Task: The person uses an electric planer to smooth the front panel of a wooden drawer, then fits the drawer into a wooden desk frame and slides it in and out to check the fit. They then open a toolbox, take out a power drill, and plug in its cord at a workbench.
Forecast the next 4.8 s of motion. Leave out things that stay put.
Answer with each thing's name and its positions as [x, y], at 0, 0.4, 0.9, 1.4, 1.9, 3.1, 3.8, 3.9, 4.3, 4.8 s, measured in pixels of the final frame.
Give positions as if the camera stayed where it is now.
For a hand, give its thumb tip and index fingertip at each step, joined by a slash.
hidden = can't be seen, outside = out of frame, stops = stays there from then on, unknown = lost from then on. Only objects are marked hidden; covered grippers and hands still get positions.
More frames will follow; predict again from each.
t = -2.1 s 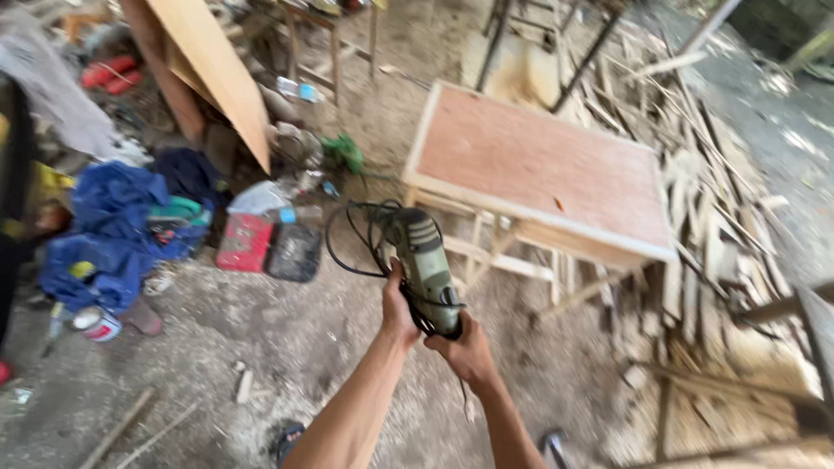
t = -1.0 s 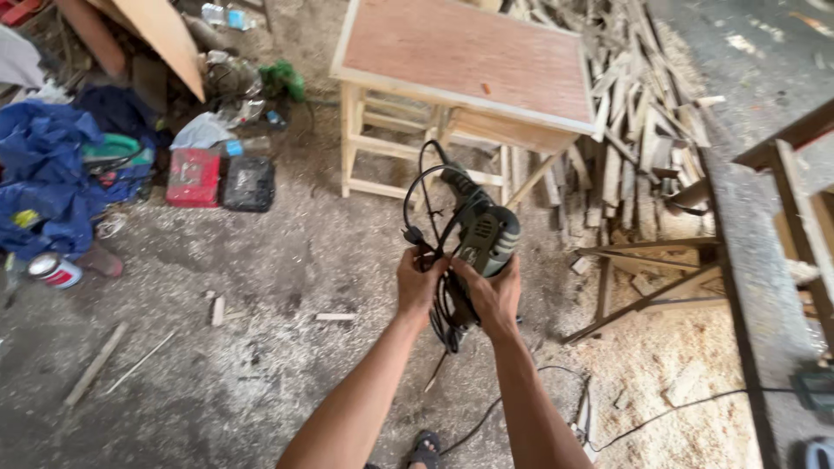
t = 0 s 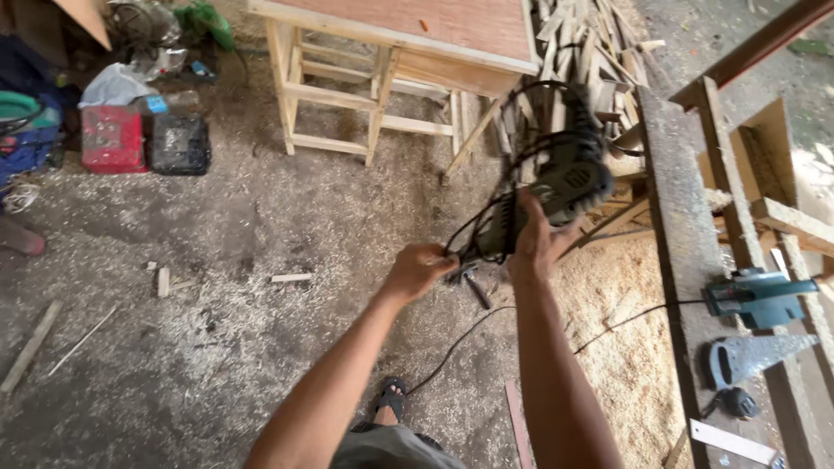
green corded power drill: [558, 193] [561, 189] [514, 199] [460, 202] [486, 255] [632, 273] [613, 230] [616, 232] [621, 250] [660, 279]
left hand: [460, 250]/[466, 253] [396, 219]/[398, 226] [385, 204]/[389, 194] [452, 152]/[442, 130] [403, 151]/[402, 144] [558, 260]/[559, 264] [653, 268]/[609, 172] [647, 267]/[616, 173] [651, 283]/[637, 264] [647, 263]/[658, 261]
right hand: [527, 195]/[579, 199] [527, 196]/[586, 205] [503, 191]/[496, 191] [441, 219]/[464, 211] [466, 273]/[486, 263] [611, 274]/[633, 271] [568, 245]/[612, 249] [577, 251]/[606, 254] [605, 283]/[631, 287] [696, 283]/[668, 283]

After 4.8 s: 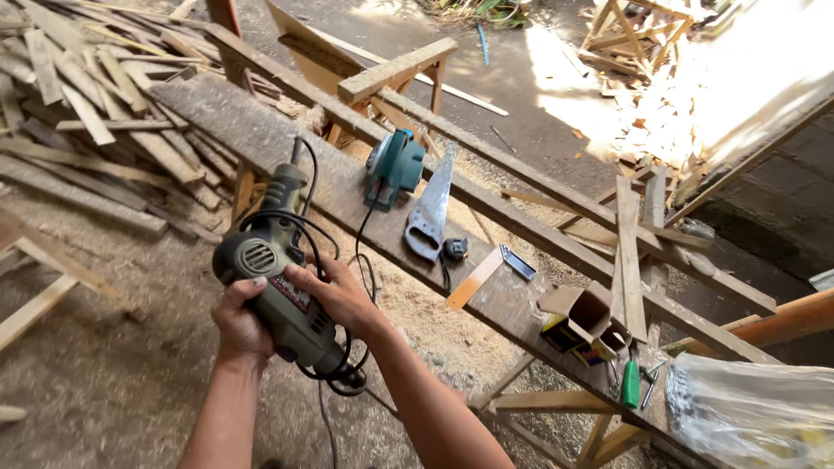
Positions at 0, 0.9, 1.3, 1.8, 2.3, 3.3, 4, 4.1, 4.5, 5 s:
green corded power drill: [280, 280] [256, 184] [236, 169] [192, 113] [221, 92] [271, 110] [294, 111] [312, 128] [316, 163] [331, 164]
left hand: [253, 283]/[269, 261] [270, 188]/[253, 185] [237, 184]/[219, 167] [187, 107]/[185, 98] [213, 86]/[218, 79] [272, 97]/[276, 101] [300, 106]/[305, 104] [311, 137]/[319, 125] [311, 182]/[335, 167] [306, 169]/[302, 152]
right hand: [289, 267]/[294, 270] [284, 169]/[299, 172] [328, 143]/[337, 153] [345, 201]/[349, 202] [260, 163]/[261, 145] [332, 160]/[326, 166] [392, 193]/[422, 178] [394, 172]/[424, 152] [304, 201]/[321, 211] [308, 196]/[312, 204]

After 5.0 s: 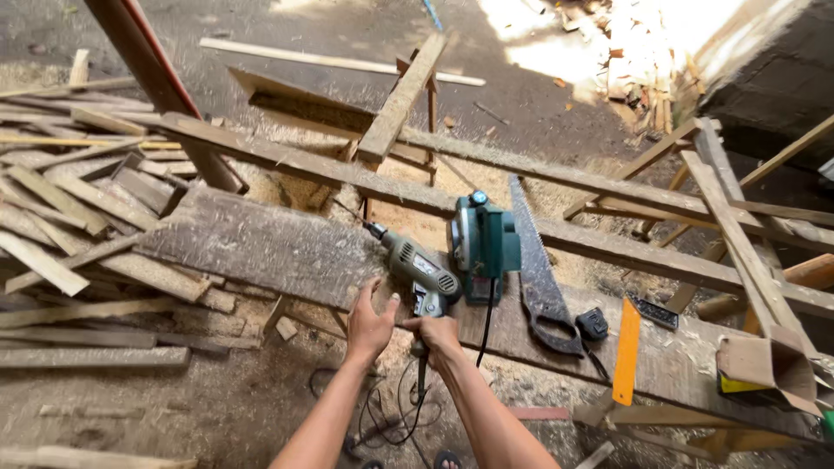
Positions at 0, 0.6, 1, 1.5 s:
left hand: [398, 292]/[379, 268] [414, 348]/[423, 348] [422, 392]/[430, 393] [389, 366]/[356, 347]
right hand: [401, 315]/[413, 326] [427, 355]/[425, 354] [445, 399]/[443, 415] [547, 435]/[546, 436]

